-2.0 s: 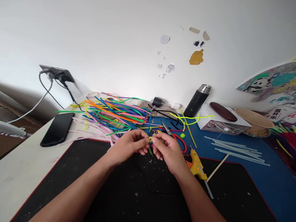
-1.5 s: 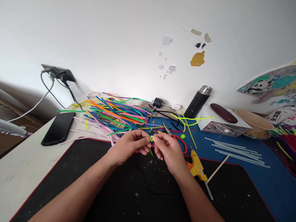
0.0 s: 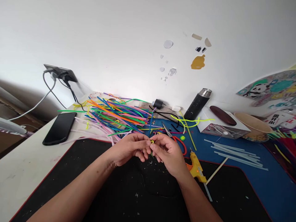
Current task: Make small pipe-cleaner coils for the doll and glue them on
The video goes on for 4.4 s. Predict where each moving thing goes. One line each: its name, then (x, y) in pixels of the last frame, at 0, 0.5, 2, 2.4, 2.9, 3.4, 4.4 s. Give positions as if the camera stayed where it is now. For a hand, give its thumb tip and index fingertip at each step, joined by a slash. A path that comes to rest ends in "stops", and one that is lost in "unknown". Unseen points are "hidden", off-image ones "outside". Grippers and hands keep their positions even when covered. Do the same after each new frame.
left hand: (154, 142)/(151, 147) (154, 142)/(149, 143) (155, 140)/(151, 142) (154, 140)/(149, 141) (155, 138)/(150, 144) stops

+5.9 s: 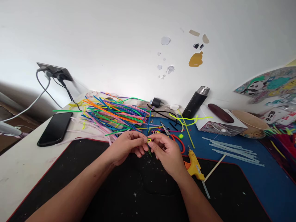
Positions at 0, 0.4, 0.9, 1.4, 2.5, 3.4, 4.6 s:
yellow hot glue gun: (194, 165) (194, 165) (194, 165) (194, 165) (194, 165) (196, 170) (161, 135)
right hand: (149, 142)/(147, 139) (149, 142)/(147, 139) (150, 141)/(147, 138) (150, 140)/(148, 138) (182, 170)/(180, 172) (187, 179)/(188, 180) (150, 154)/(154, 153)

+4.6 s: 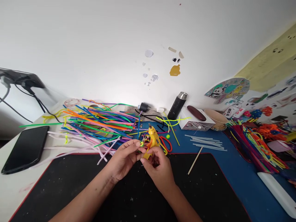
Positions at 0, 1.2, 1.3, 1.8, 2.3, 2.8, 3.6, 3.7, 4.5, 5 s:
small neon yellow pipe-cleaner coil: (142, 144) (137, 140) (137, 141) (141, 146) (131, 133) (132, 134) (134, 135) stops
yellow hot glue gun: (153, 140) (148, 136) (148, 136) (144, 139) (159, 129) (158, 140) (155, 144) stops
left hand: (141, 143)/(141, 145) (137, 139)/(135, 143) (137, 139)/(136, 144) (139, 143)/(140, 146) (131, 131)/(130, 136) (132, 132)/(132, 138) (134, 133)/(133, 139) stops
right hand: (143, 158)/(147, 156) (149, 143)/(146, 144) (149, 142)/(146, 143) (147, 141)/(141, 143) (158, 134)/(152, 133) (154, 141)/(151, 150) (149, 146)/(149, 159) (149, 146)/(150, 159) (149, 146)/(151, 161) (149, 147)/(152, 163)

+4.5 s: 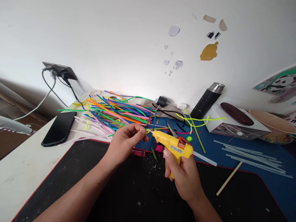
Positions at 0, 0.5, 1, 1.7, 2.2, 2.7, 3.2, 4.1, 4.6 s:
small neon yellow pipe-cleaner coil: (147, 131) (148, 131) (148, 131) (146, 129) (145, 130) (156, 144) (157, 147) (159, 148) (159, 149)
yellow hot glue gun: (173, 148) (174, 148) (174, 148) (180, 144) (191, 139) (181, 143) (176, 145) stops
left hand: (147, 129)/(146, 135) (148, 129)/(146, 137) (148, 129)/(146, 137) (145, 127)/(144, 133) (144, 126)/(141, 133) (157, 142)/(154, 147) (160, 144)/(155, 151) (162, 146)/(157, 151) (162, 147)/(157, 153)
right hand: (164, 148)/(164, 166) (164, 148)/(166, 169) (164, 148)/(167, 168) (172, 142)/(166, 149) (186, 139)/(174, 141) (164, 148)/(161, 141) (159, 151)/(158, 143) (159, 151)/(159, 147) (160, 149)/(160, 148)

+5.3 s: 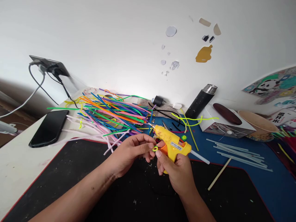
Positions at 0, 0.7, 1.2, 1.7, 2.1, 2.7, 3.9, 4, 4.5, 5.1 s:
left hand: (158, 145)/(155, 146) (161, 152)/(156, 147) (160, 150)/(156, 145) stops

